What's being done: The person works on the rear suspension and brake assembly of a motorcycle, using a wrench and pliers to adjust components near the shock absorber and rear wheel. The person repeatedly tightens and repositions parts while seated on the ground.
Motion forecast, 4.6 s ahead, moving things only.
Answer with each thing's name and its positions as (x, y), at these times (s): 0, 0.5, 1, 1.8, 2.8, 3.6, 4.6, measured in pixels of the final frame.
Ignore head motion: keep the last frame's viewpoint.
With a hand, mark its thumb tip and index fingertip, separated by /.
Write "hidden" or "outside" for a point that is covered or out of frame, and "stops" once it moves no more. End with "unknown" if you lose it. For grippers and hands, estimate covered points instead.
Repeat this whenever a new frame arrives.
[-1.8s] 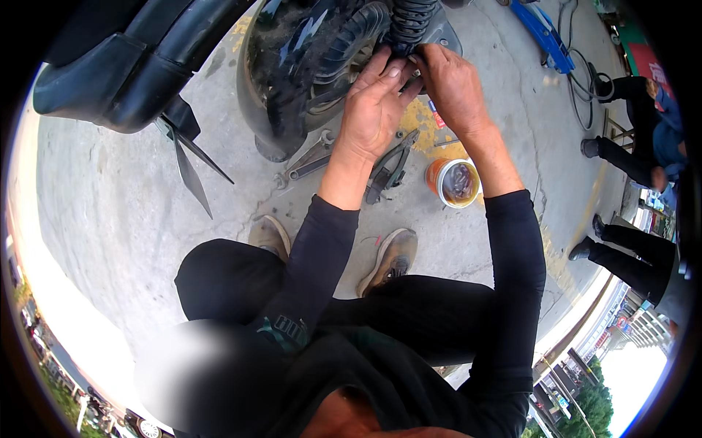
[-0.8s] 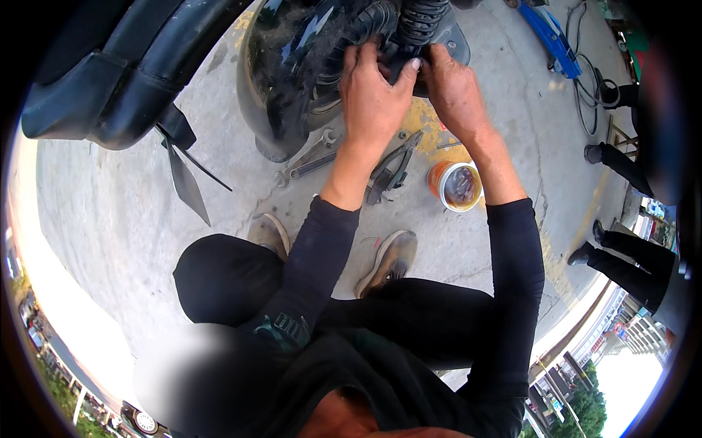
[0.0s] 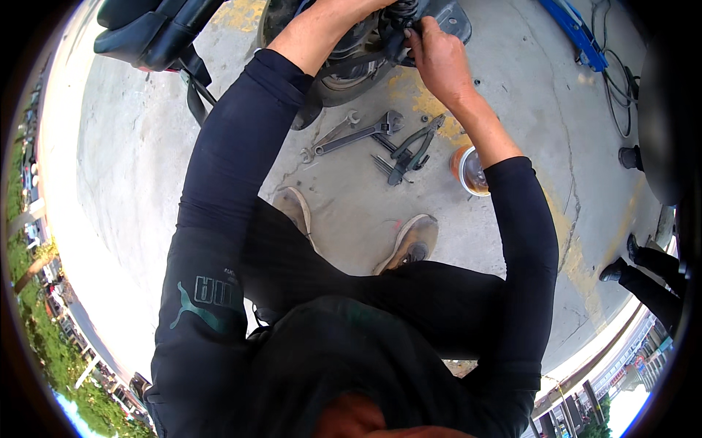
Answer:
black coil-spring shock absorber: (401, 13) (407, 11) (402, 14) outside outside hidden outside
left hand: outside outside outside (370, 3)/outside (395, 70)/(388, 54) (384, 64)/(381, 46) (426, 133)/(448, 122)
right hand: (405, 31)/(419, 32) (534, 29)/outside (513, 22)/(504, 7) (511, 18)/outside outside outside (504, 105)/(505, 91)

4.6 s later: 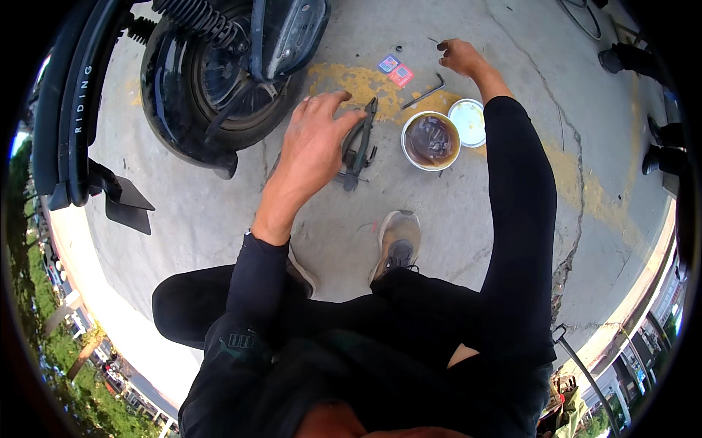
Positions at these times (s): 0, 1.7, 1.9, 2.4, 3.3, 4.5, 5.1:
black L-shaped hex key: (424, 93) (424, 93) (424, 93) (419, 103) outside (151, 47) (159, 45)
black coil-spring shock absorber: (200, 19) (200, 19) (200, 19) (200, 19) outside outside outside
small metal nut: (440, 46) hidden hidden (163, 50) hidden hidden hidden
left hand: (335, 132)/(353, 111) outside outside (160, 51)/(160, 40) outside outside outside
right hand: (442, 58)/(437, 43) outside (419, 40)/(431, 45) (426, 77)/(436, 78) outside outside outside

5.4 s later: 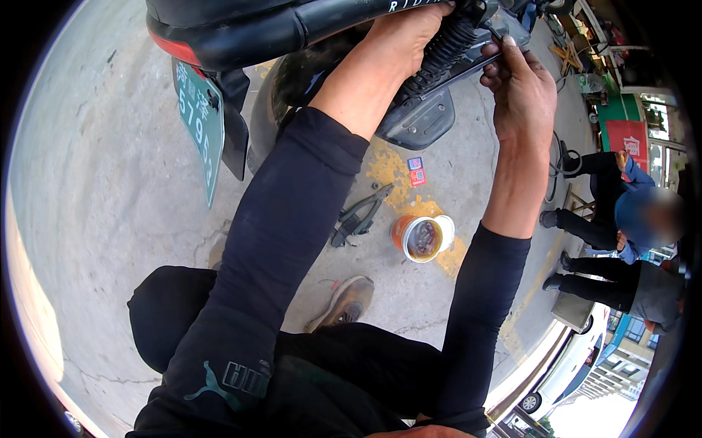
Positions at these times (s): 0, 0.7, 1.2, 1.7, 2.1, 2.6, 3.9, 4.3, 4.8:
black L-shaped hex key: (466, 72) (468, 56) (471, 50) (481, 45) (490, 56) outside outside (525, 55) (539, 49)
black coil-spring shock absorber: (443, 53) (441, 54) (445, 56) (446, 58) (440, 55) (437, 56) (438, 55) (421, 54) (426, 55)
left hand: (456, 1)/(478, 17) outside/(484, 8) outside/(485, 11) outside/(489, 16) outside/(476, 5) outside/(477, 10) (453, 4)/(469, 14) (443, 3)/outside outside
right hand: (508, 37)/(494, 41) (514, 37)/(495, 30) (501, 52)/(506, 31) (520, 35)/(487, 42) (495, 63)/(486, 63) outside (493, 22)/outside (497, 60)/(460, 59) (448, 20)/(479, 14)

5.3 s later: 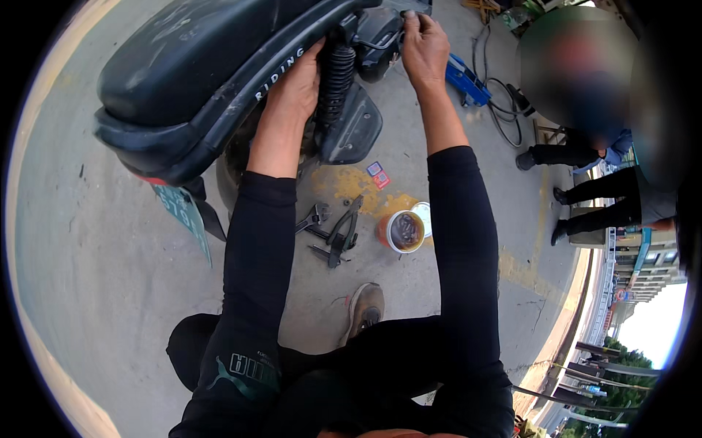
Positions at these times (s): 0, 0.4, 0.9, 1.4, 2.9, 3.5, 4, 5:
black L-shaped hex key: (399, 26) (379, 62) hidden hidden outside outside outside outside
dark-handled locking pliers: (346, 223) (346, 223) (346, 223) hidden (298, 120) (306, 108) (309, 135) (296, 122)
left hand: (323, 30)/(329, 23) (328, 33)/(340, 32) (314, 16)/(328, 16) (363, 186)/(364, 172) (319, 152)/(311, 152) (328, 114)/(326, 113) (318, 121)/(307, 133) (307, 108)/(307, 113)
right hand: (407, 12)/(409, 14) (379, 77)/(379, 68) (336, 131)/(351, 89) unknown

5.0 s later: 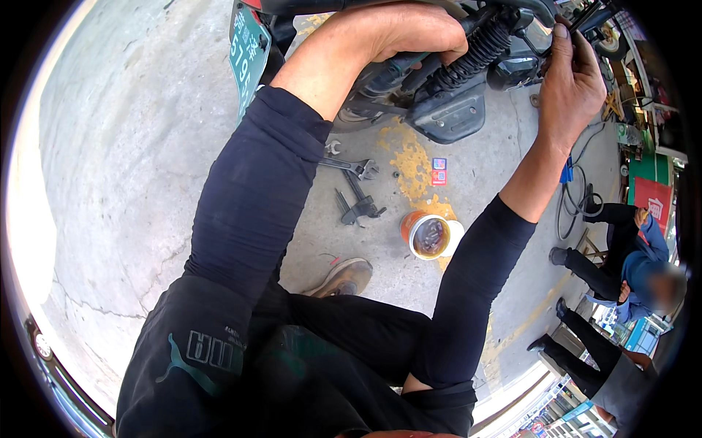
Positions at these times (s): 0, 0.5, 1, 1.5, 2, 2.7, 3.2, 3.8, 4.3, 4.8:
black L-shaped hex key: (585, 19) (559, 47) (559, 47) (559, 47) (559, 47) (573, 32) (563, 38) (572, 32) stops
dark-handled locking pliers: (422, 60) (420, 68) (442, 27) (445, 27) (445, 29) (451, 30) (452, 25) (451, 26) (443, 33) (448, 35)
left hand: (446, 55)/(442, 58) (456, 52)/(449, 59) (434, 52)/(422, 40) (438, 52)/(444, 35) (435, 69)/(455, 60) (431, 70)/(434, 66) (430, 56)/(430, 49) (438, 38)/outside (401, 28)/(393, 8) (428, 29)/(424, 31)
right hand: (558, 29)/(558, 21) (486, 63)/(478, 65) (412, 51)/(398, 56) (422, 52)/(409, 50) (410, 59)/(415, 53) (540, 45)/(541, 42) (530, 40)/(521, 28) (421, 51)/(411, 51) (428, 36)/(415, 47) (423, 48)/(415, 53)

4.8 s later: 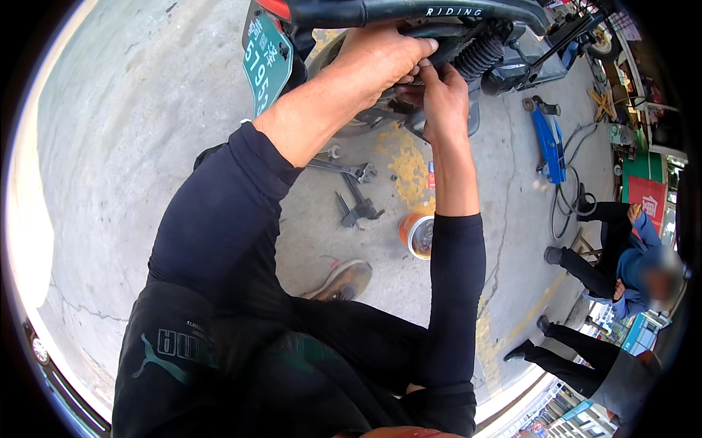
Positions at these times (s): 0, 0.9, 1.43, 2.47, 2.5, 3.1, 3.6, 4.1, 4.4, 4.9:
black L-shaped hex key: (564, 42) (564, 42) (564, 42) hidden hidden (527, 16) outside (510, 8) (515, 9) (534, 25)
dark-handled locking pliers: (448, 46) (440, 46) (448, 45) (464, 131) (468, 131) (537, 237) (455, 231) (550, 188) (518, 123) (489, 60)
black coil-spring shock absorber: (478, 57) (478, 57) (478, 57) (478, 57) (478, 57) (450, 50) (429, 32) (449, 46) (450, 48) (446, 53)
left hand: (430, 40)/(425, 42) (418, 44)/(415, 44) (422, 39)/(403, 26) (444, 130)/(455, 114) (448, 130)/(458, 116) (465, 67)/(434, 27) (444, 46)/(408, 17) (458, 65)/(434, 34) (462, 68)/(439, 37) (457, 72)/(425, 42)
right hand: (424, 58)/(416, 62) (424, 57)/(417, 62) (423, 55)/(417, 64) (454, 132)/(457, 99) (460, 131)/(462, 101) (540, 230)/(534, 225) (447, 242)/(447, 236) (547, 202)/(536, 191) (532, 156)/(506, 137) (518, 90)/(480, 77)

